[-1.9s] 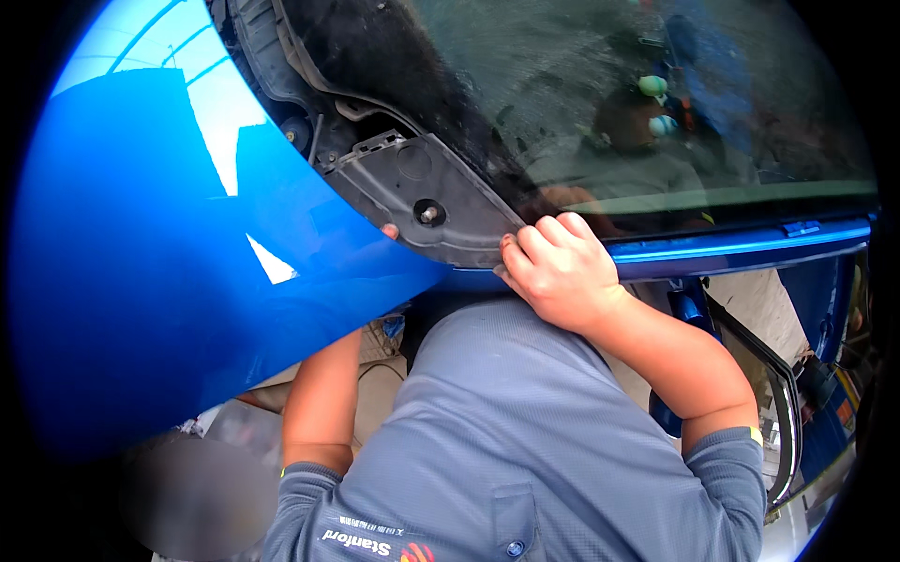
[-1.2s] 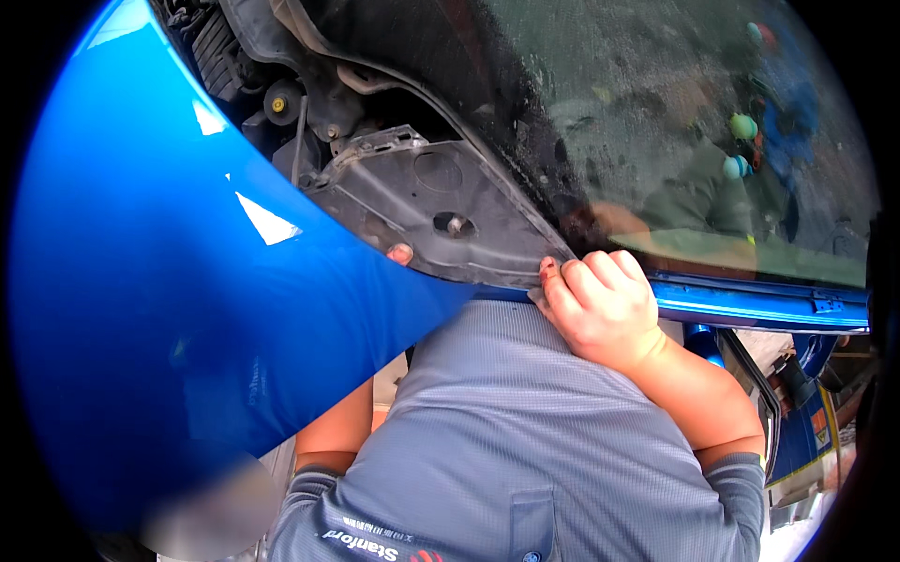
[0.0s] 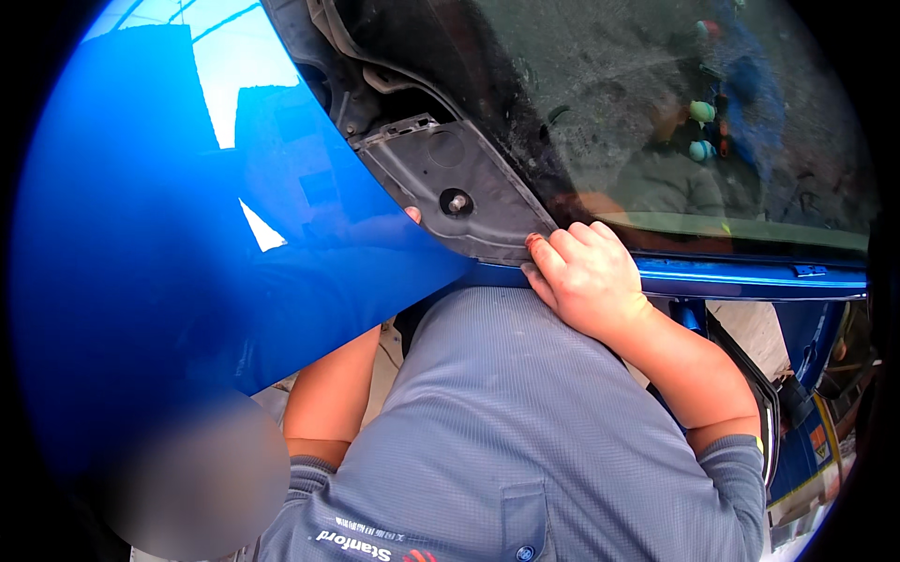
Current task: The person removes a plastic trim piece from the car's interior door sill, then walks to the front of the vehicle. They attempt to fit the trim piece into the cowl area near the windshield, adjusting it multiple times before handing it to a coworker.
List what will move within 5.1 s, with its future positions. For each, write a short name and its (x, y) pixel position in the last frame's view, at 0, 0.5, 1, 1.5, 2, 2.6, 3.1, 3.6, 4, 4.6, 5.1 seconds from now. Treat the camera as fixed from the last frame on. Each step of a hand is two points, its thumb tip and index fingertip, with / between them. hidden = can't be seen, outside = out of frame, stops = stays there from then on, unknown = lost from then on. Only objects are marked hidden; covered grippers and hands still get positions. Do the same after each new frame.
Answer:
dark gray plastic cowl cover with round hole: (451, 188) (459, 186) (463, 190) (473, 184) stops
left hand: (414, 215)/(377, 211) (400, 204)/(384, 191) (396, 204)/(396, 190) (409, 208)/(404, 194) (410, 205)/(412, 192) (414, 198)/(407, 178) (399, 195)/(392, 173) (394, 204)/(390, 185) (405, 202)/(399, 178) (379, 191)/(368, 168) (381, 211)/(385, 184)
right hand: (539, 271)/(538, 245) (536, 271)/(541, 249) (517, 263)/(517, 235) (477, 266)/(472, 223) (473, 267)/(472, 215) (558, 286)/(553, 263) (616, 303)/(617, 291) (550, 248)/(545, 232) (594, 224)/(585, 199) (622, 313)/(625, 297) (542, 341)/(543, 326)

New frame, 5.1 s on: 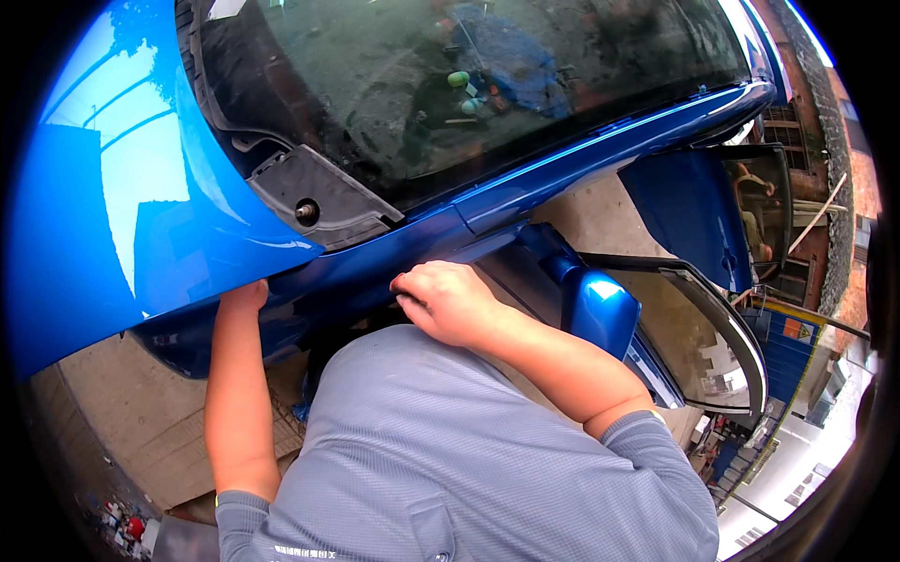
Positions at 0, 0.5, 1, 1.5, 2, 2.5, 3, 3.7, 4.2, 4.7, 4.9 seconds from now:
left hand: (259, 266)/(259, 242) (262, 260)/(267, 253) (269, 265)/(272, 253) (268, 248)/(265, 249) (257, 242)/(257, 240) (241, 269)/(244, 272) (324, 283)/(322, 265) (315, 282)/(316, 257) (317, 272)/(314, 255) (318, 268)/(321, 269) (320, 267)/(323, 265)
right hand: (405, 302)/(401, 289) (401, 225)/(395, 210) (375, 220)/(375, 213) (375, 221)/(375, 212) (371, 225)/(369, 215) (346, 238)/(346, 227) (349, 236)/(347, 227) (346, 232)/(349, 220) (335, 234)/(337, 224) (349, 237)/(341, 228) (348, 237)/(339, 231)

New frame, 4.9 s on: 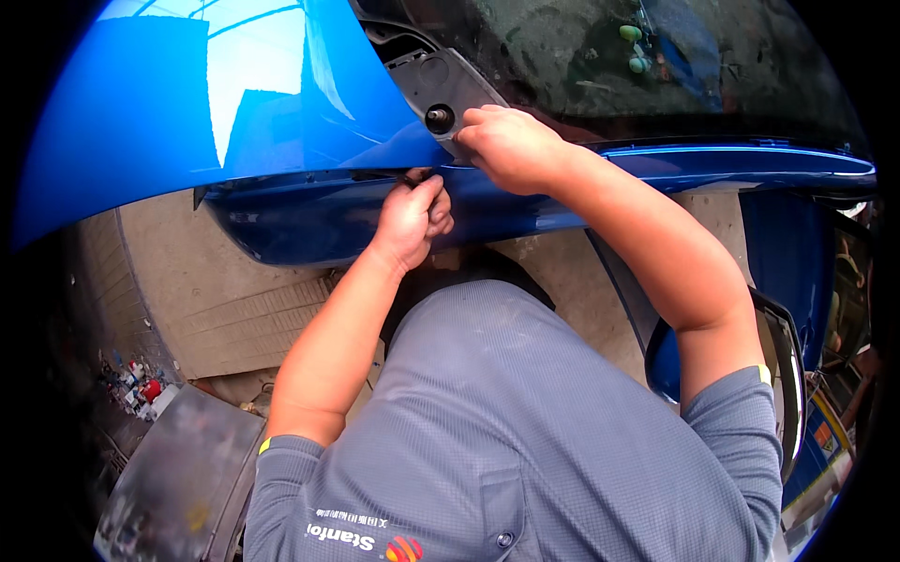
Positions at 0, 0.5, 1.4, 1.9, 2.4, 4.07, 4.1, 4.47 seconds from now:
dark gray plastic cowl cover with round hole: (443, 97) (442, 97) (444, 97) (457, 91) (475, 88) (469, 100) (462, 99) (462, 103)
bent metal tool: (408, 177) (417, 186) (413, 183) (332, 165) (345, 91) hidden hidden hidden
left hand: (440, 177)/(443, 176) (443, 185)/(442, 182) (446, 186)/(444, 168) (342, 159)/(344, 151) (356, 108)/(349, 115) (388, 107)/(380, 106) (388, 106)/(381, 105) (371, 101)/(373, 99)
right hand: (479, 155)/(471, 146) (477, 157)/(473, 151) (481, 158)/(472, 144) (475, 148)/(470, 132) (489, 140)/(483, 124) (494, 119)/(513, 97) (494, 120)/(512, 94) (510, 149)/(519, 133)

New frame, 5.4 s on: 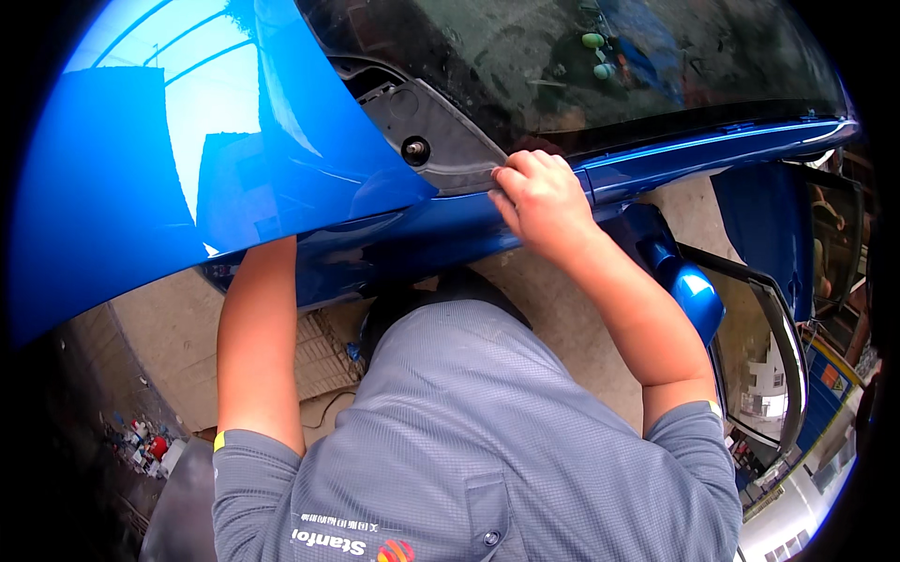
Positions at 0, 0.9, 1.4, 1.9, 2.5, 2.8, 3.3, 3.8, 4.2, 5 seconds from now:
bent metal tool: hidden hidden hidden (335, 137) (242, 342) (243, 361) (253, 365) (231, 378) (176, 364) (157, 361)
left hand: (291, 158)/(301, 151) (289, 163)/(296, 152) (313, 148)/(319, 136) (339, 153)/(330, 152) (246, 338)/(252, 337) (251, 363)/(259, 363) (264, 371)/(272, 371) (248, 390)/(260, 387) (192, 386)/(207, 380) (151, 378)/(156, 375)
right hand: (506, 190)/(504, 175) (454, 212)/(436, 162) (449, 204)/(440, 154) (446, 205)/(450, 171) (318, 208)/(335, 169) (321, 202)/(347, 170) (323, 203)/(342, 180) (326, 198)/(348, 180) (338, 187)/(359, 170) (251, 330)/(260, 318)

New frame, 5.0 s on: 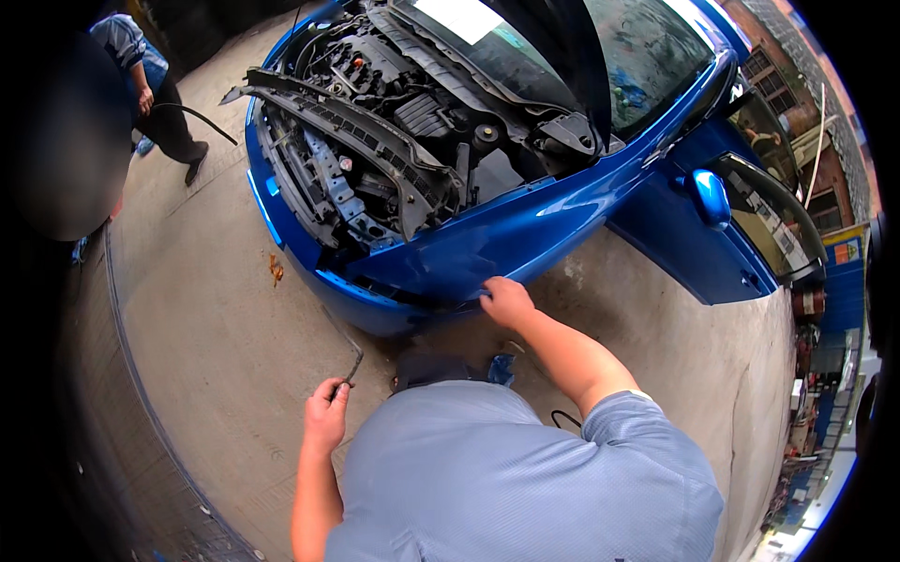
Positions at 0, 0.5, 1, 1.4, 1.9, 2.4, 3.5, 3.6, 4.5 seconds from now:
bent metal tool: (357, 360) (263, 438) (187, 396) (150, 354) (128, 319) (125, 242) hidden hidden (263, 5)
gray plastic trim panel with hole and flap: hidden (107, 157) (107, 157) (107, 157) (107, 157) (107, 157) (107, 157) (107, 157) outside
left hand: (343, 386)/(346, 388) (263, 446)/(262, 445) (194, 415)/(193, 414) (152, 375)/(153, 373) (132, 331)/(133, 338) (124, 246)/(122, 256) (151, 132)/(147, 141) (163, 105)/(159, 114) (261, 2)/(264, 3)
right hand: (485, 296)/(488, 287) (437, 326)/(445, 324) (337, 303)/(346, 300) (290, 317)/(303, 312) (248, 225)/(258, 223) (208, 182)/(219, 183) (253, 18)/(260, 18) (258, 6)/(267, 7) outside

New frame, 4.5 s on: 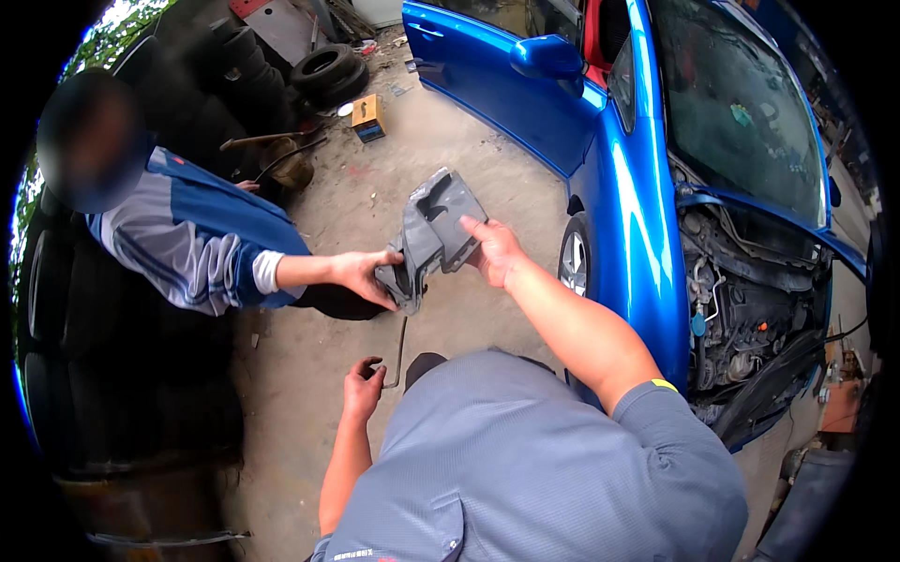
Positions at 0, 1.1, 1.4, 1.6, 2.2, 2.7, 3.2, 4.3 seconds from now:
bent metal tool: (398, 368) (507, 223) (527, 211) (565, 194) (556, 162) (549, 138) (562, 129) (549, 118)
gray plastic trim panel with hole and flap: (433, 233) (630, 234) (639, 237) (627, 229) (595, 176) (587, 160) (594, 144) (596, 154)
left hand: (384, 368)/(380, 362) (503, 207)/(509, 200) (543, 190)/(539, 189) (589, 182)/(583, 190) (579, 151)/(582, 155) (565, 137)/(568, 142) (566, 123)/(565, 129) (543, 87)/(547, 108)
right hand: (467, 220)/(460, 222) (649, 262)/(660, 250) (660, 257)/(668, 249) (650, 249)/(659, 240) (618, 196)/(630, 193) (610, 171)/(625, 173) (605, 218)/(603, 230) (593, 210)/(600, 210)

